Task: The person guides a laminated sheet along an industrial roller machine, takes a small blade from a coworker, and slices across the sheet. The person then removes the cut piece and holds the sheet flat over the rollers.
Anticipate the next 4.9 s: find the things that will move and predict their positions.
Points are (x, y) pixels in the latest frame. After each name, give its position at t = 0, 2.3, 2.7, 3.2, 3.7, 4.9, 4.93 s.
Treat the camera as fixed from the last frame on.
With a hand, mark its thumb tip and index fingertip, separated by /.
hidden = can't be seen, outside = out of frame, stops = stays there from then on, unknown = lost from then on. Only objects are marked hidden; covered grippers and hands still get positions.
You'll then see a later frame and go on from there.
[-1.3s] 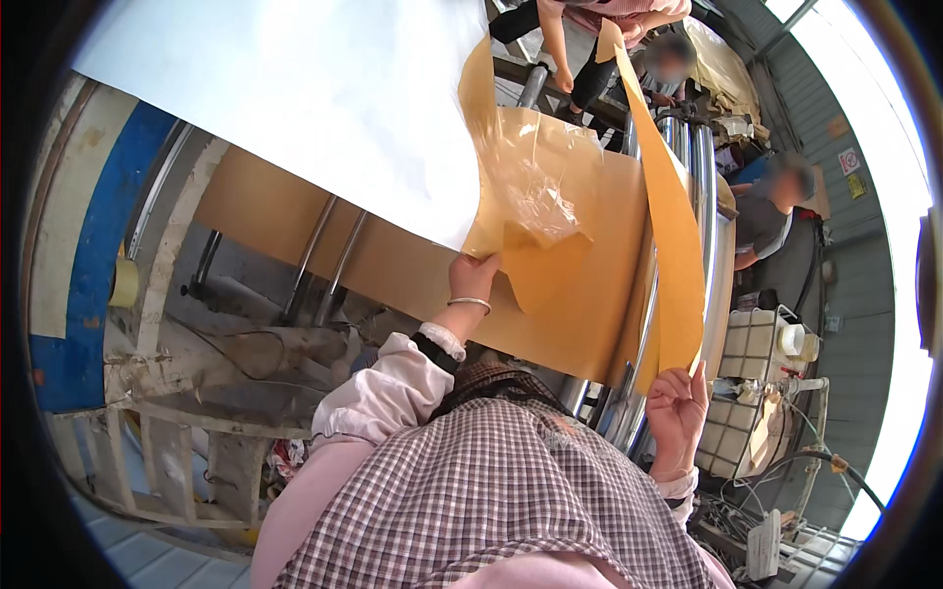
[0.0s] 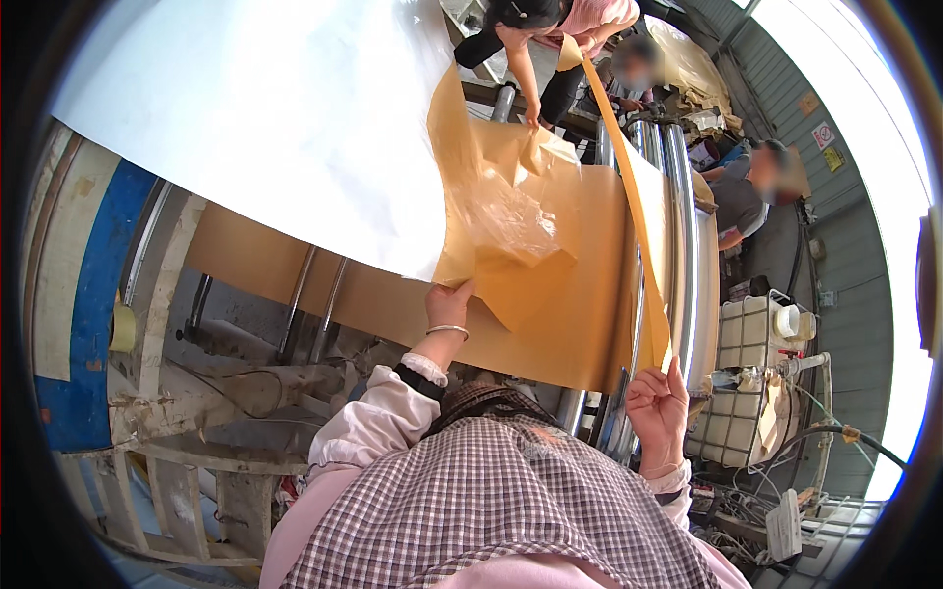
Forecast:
glossy tan laminated sheet: (644, 206) (627, 224) (634, 239) (644, 242) (638, 237) (629, 237) (628, 236)
glossy white sheet with tan end: (295, 118) (300, 111) (320, 83) (331, 72) (325, 65) (288, 86) (286, 88)
left hand: (474, 280)/(468, 271) (483, 300)/(479, 284) (475, 300)/(472, 285) (466, 296)/(464, 279) (468, 299)/(463, 280) (452, 299)/(450, 288) (451, 297)/(449, 286)
right hand: (677, 360)/(668, 373) (625, 348)/(619, 364) (610, 358)/(606, 371) (599, 359)/(595, 368) (587, 362)/(585, 373) (597, 359)/(594, 370) (597, 357)/(594, 369)

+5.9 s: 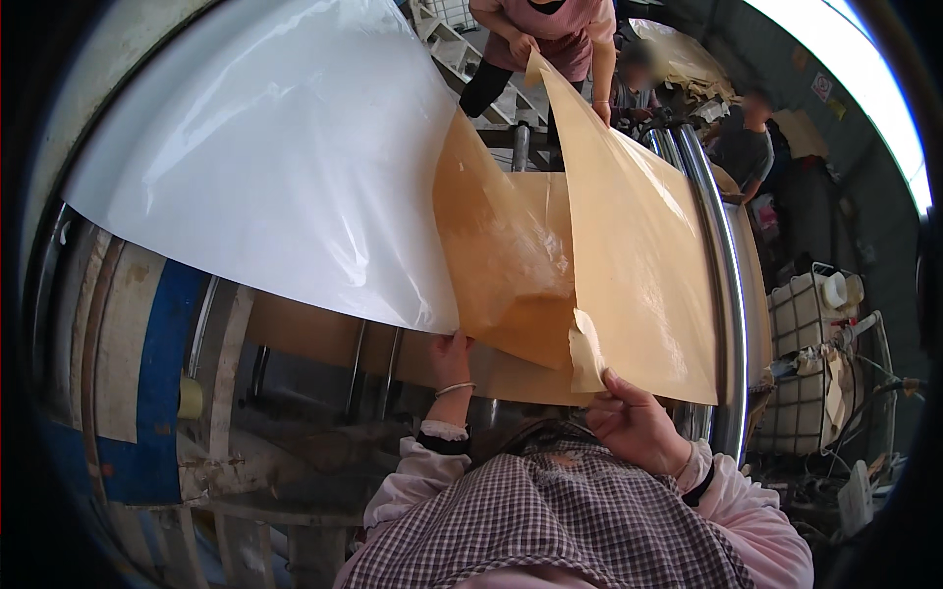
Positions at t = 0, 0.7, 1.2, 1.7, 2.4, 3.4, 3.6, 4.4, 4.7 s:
glossy tan laminated sheet: (637, 258) (660, 255) (658, 258) (642, 253) (647, 249) (647, 251) (648, 251) (639, 242) (638, 236)
glossy white sheet with tan end: (295, 169) (319, 148) (320, 142) (305, 147) (303, 141) (302, 143) (306, 146) stops
left hand: (461, 328)/(457, 320) (461, 333)/(454, 322) (459, 334)/(451, 322) (471, 341)/(460, 331) (475, 347)/(466, 339) (489, 350)/(481, 342) (491, 350)/(485, 343) (499, 352)/(494, 346) (497, 352)/(494, 344)
right hand: (616, 371)/(614, 380) (590, 375)/(587, 385) (578, 370)/(577, 379) (567, 368)/(564, 378) (563, 365)/(562, 374) unknown

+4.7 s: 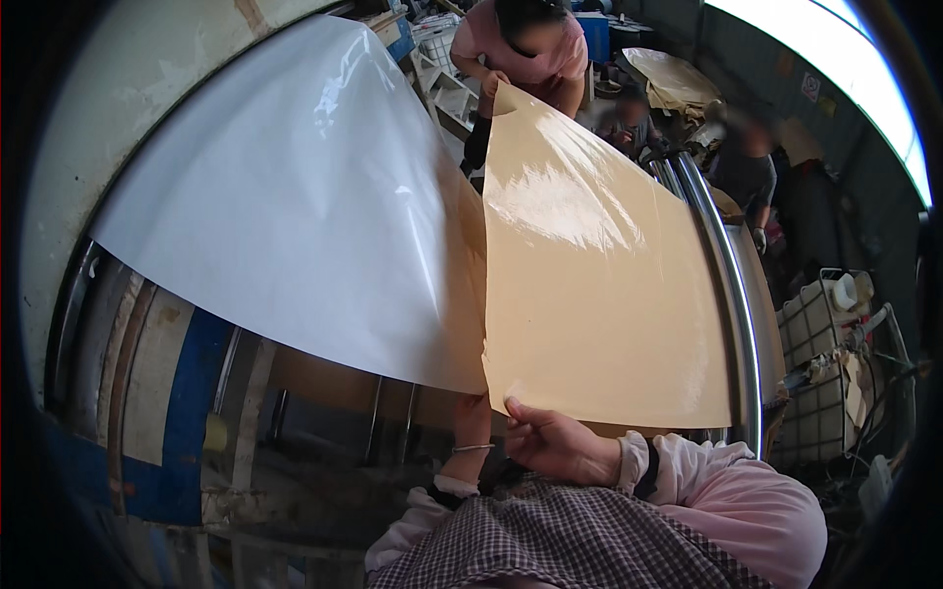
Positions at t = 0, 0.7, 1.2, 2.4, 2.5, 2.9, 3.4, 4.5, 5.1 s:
glossy tan laminated sheet: (601, 272) (607, 267) (594, 266) (604, 276) (605, 275) (612, 273) (628, 272) (648, 285) (605, 290)
glossy white sheet with tan end: (317, 214) (321, 207) (318, 215) (317, 210) (318, 210) (316, 207) (320, 199) (339, 214) (336, 224)
left hand: (491, 388)/(489, 381) (484, 400)/(482, 394) (490, 399)/(486, 396) (483, 398)/(478, 394) (485, 396)/(480, 394) (485, 394)/(481, 389) (485, 391)/(481, 383) (513, 389)/(514, 390) (528, 372)/(520, 362)
right hand: (516, 401)/(516, 409) (505, 401)/(501, 405) (504, 405)/(502, 409) (509, 411)/(503, 416) (511, 410)/(506, 416) (514, 412)/(511, 418) (518, 400)/(513, 413) (611, 391)/(586, 392) (628, 409)/(602, 411)

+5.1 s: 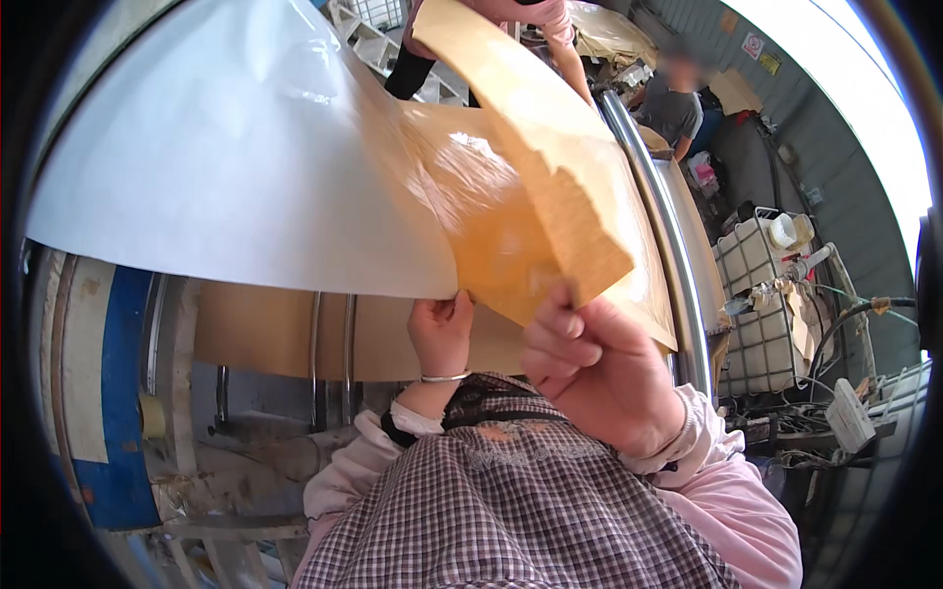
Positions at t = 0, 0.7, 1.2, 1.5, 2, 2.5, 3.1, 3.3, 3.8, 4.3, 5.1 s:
glossy tan laminated sheet: (553, 147) (482, 178) (538, 194) (564, 204) (583, 209) (582, 204) (527, 223) (525, 221) (513, 208) (517, 203) (506, 205)
glossy white sheet with tan end: (250, 155) (229, 168) (324, 64) stops
left hand: (464, 290)/(455, 280) (475, 313)/(471, 300) (470, 339)/(470, 319) (455, 347)/(455, 324) (469, 308)/(468, 282) (480, 252)/(470, 231) (399, 247)/(379, 221) (403, 267)/(395, 240) (427, 303)/(404, 274) (391, 353)/(379, 317) (413, 322)/(393, 305)
right hand: (597, 287)/(566, 292) (467, 297)/(453, 318) (448, 298)/(422, 318) (447, 282)/(411, 302) (432, 252)/(409, 284) (503, 331)/(461, 379) (582, 353)/(569, 344) (584, 349)/(571, 342) (611, 364)/(599, 360) (607, 365)/(597, 364) (614, 360)/(606, 360)

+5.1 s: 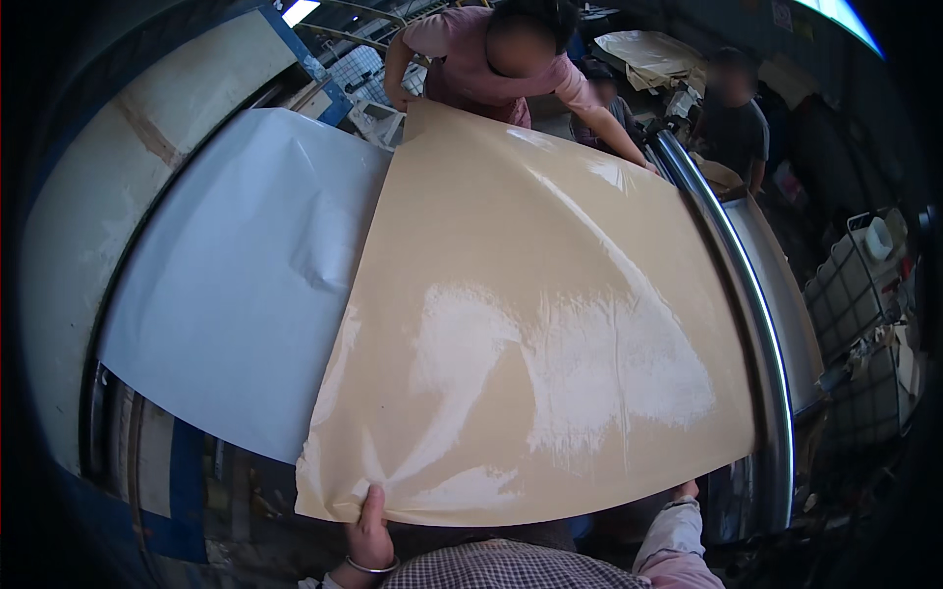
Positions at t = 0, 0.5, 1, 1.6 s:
glossy tan laminated sheet: (538, 324) (534, 326) (534, 330) (551, 339)
left hand: (374, 492)/(367, 470) (368, 485)/(363, 462) (354, 481)/(346, 462) (350, 482)/(358, 476)

